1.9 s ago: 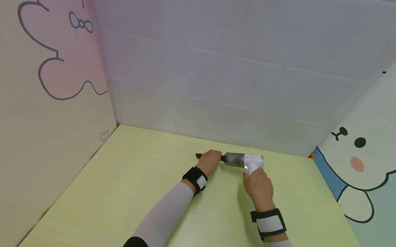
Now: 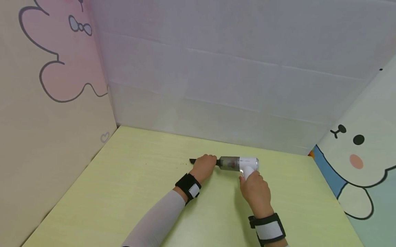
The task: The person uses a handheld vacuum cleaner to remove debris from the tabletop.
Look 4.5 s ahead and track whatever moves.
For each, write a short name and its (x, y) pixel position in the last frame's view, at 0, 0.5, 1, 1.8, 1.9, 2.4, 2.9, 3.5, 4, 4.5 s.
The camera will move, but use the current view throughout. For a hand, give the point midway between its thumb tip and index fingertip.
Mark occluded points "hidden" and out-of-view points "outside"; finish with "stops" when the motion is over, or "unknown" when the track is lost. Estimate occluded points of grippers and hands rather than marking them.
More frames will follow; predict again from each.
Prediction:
white handheld vacuum cleaner: (235, 164) (231, 164) (229, 164) (227, 163) (226, 163) (224, 164) (223, 165) (230, 166) (234, 167) (236, 167)
left hand: (212, 164) (209, 165) (207, 165) (205, 165) (204, 165) (202, 167) (201, 169) (205, 170) (208, 169) (210, 166)
right hand: (247, 180) (245, 180) (242, 179) (240, 179) (240, 179) (238, 179) (237, 180) (245, 181) (248, 183) (249, 183)

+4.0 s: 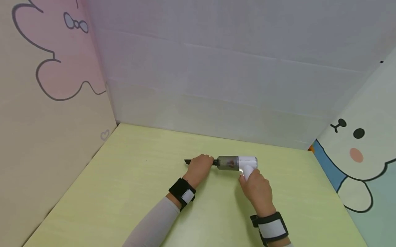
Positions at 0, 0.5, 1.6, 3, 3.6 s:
white handheld vacuum cleaner: (233, 163) (236, 163) (245, 164) (283, 167) hidden
left hand: (208, 166) (210, 163) (219, 162) (258, 167) unknown
right hand: (247, 179) (249, 179) (258, 181) (295, 182) unknown

